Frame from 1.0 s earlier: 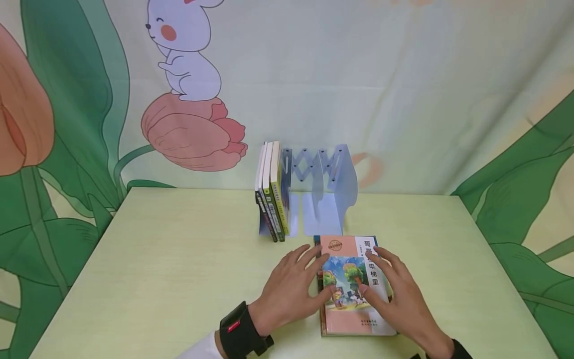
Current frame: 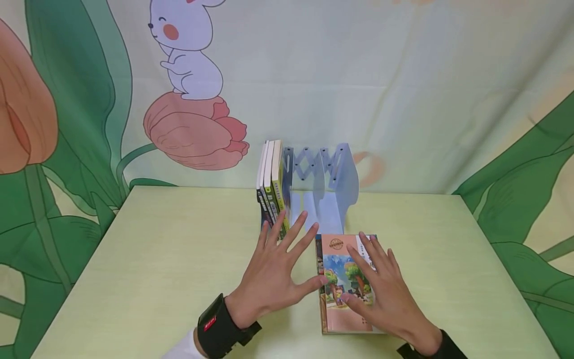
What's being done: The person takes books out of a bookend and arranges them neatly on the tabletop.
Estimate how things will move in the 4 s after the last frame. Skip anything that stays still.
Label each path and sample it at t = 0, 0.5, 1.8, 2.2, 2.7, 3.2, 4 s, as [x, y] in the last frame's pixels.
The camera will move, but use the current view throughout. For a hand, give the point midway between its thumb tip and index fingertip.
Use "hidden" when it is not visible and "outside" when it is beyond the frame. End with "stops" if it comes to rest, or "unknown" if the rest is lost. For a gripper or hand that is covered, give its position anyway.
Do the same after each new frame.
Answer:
left hand: [311, 244] [303, 234] [258, 195] [254, 193] [255, 190] stops

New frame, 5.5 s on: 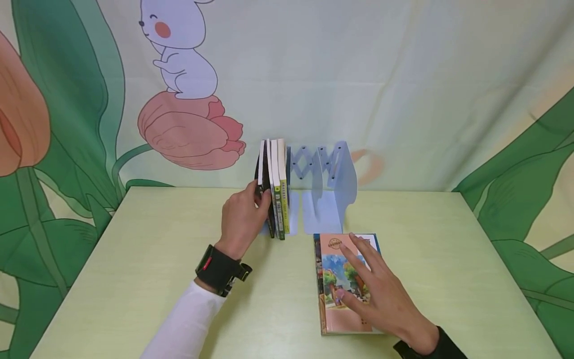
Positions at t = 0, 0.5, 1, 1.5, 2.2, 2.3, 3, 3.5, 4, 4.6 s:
dark illustrated Sherlock Holmes book: [264, 187] [264, 187] [262, 189] [259, 184] [258, 177] [258, 176] [255, 168] [255, 162] [253, 158] [247, 151]
left hand: [261, 189] [261, 192] [259, 192] [257, 187] [255, 181] [255, 181] [253, 175] [253, 172] [251, 169] [243, 166]

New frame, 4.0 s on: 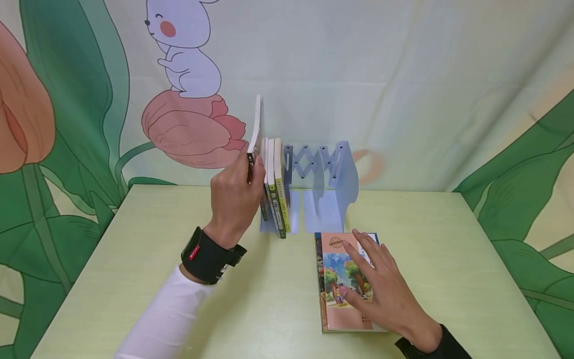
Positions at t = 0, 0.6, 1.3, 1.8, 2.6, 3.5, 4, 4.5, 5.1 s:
dark illustrated Sherlock Holmes book: [257, 157] [251, 149] [248, 140] [264, 139] [286, 169] [298, 197] [301, 209] [309, 218] [316, 230]
left hand: [254, 167] [247, 164] [240, 156] [241, 159] [259, 181] [268, 191] [270, 193] [271, 194] [272, 200]

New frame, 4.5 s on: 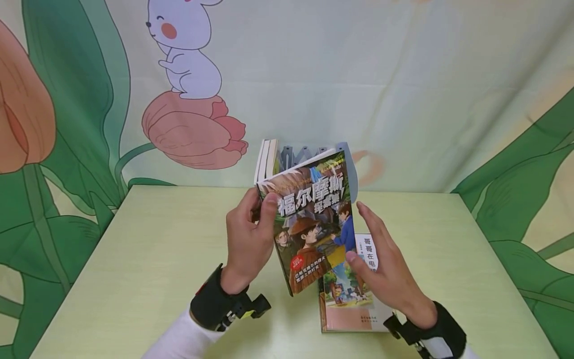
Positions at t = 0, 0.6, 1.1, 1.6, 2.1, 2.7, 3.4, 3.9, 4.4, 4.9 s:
dark illustrated Sherlock Holmes book: [309, 219] [316, 231] [321, 239] [322, 241] [327, 240] [325, 241] [331, 237] [334, 236] [341, 240] [348, 248]
left hand: [272, 196] [273, 202] [277, 203] [277, 205] [279, 207] [280, 200] [291, 225] [289, 227] [295, 229] [305, 235]
right hand: [342, 224] [341, 221] [343, 220] [340, 223] [349, 223] [350, 225] [358, 224] [360, 225] [359, 227] [365, 233]

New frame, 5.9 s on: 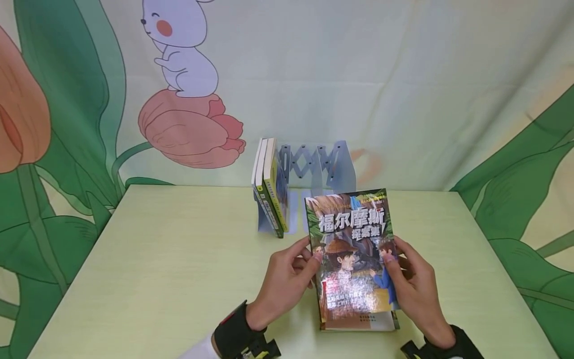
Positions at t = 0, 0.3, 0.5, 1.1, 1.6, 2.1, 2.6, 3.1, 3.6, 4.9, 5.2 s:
dark illustrated Sherlock Holmes book: [352, 253] [354, 255] [354, 256] [359, 259] [361, 263] [360, 265] [358, 269] [357, 270] [356, 274] [354, 278] [354, 279]
left hand: [308, 238] [309, 238] [309, 239] [313, 241] [314, 243] [314, 246] [314, 249] [315, 252] [313, 252] stops
right hand: [368, 237] [369, 240] [368, 240] [372, 244] [372, 246] [372, 249] [371, 251] [370, 254] [368, 256] [365, 252] [363, 253]

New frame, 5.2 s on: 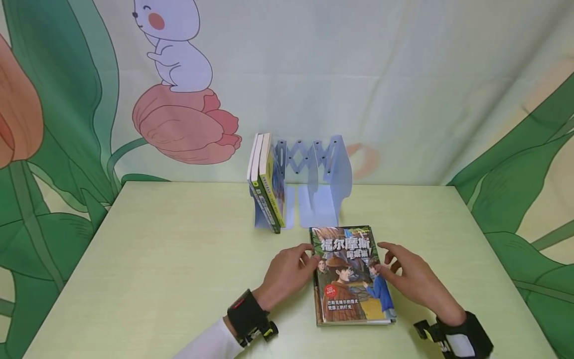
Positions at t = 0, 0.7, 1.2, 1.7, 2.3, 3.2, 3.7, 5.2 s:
left hand: [308, 244] [320, 251] [316, 248] [305, 235] [296, 229] [261, 204] [247, 188] [249, 180]
right hand: [359, 248] [345, 253] [338, 257] [335, 257] [331, 258] [326, 257] unknown

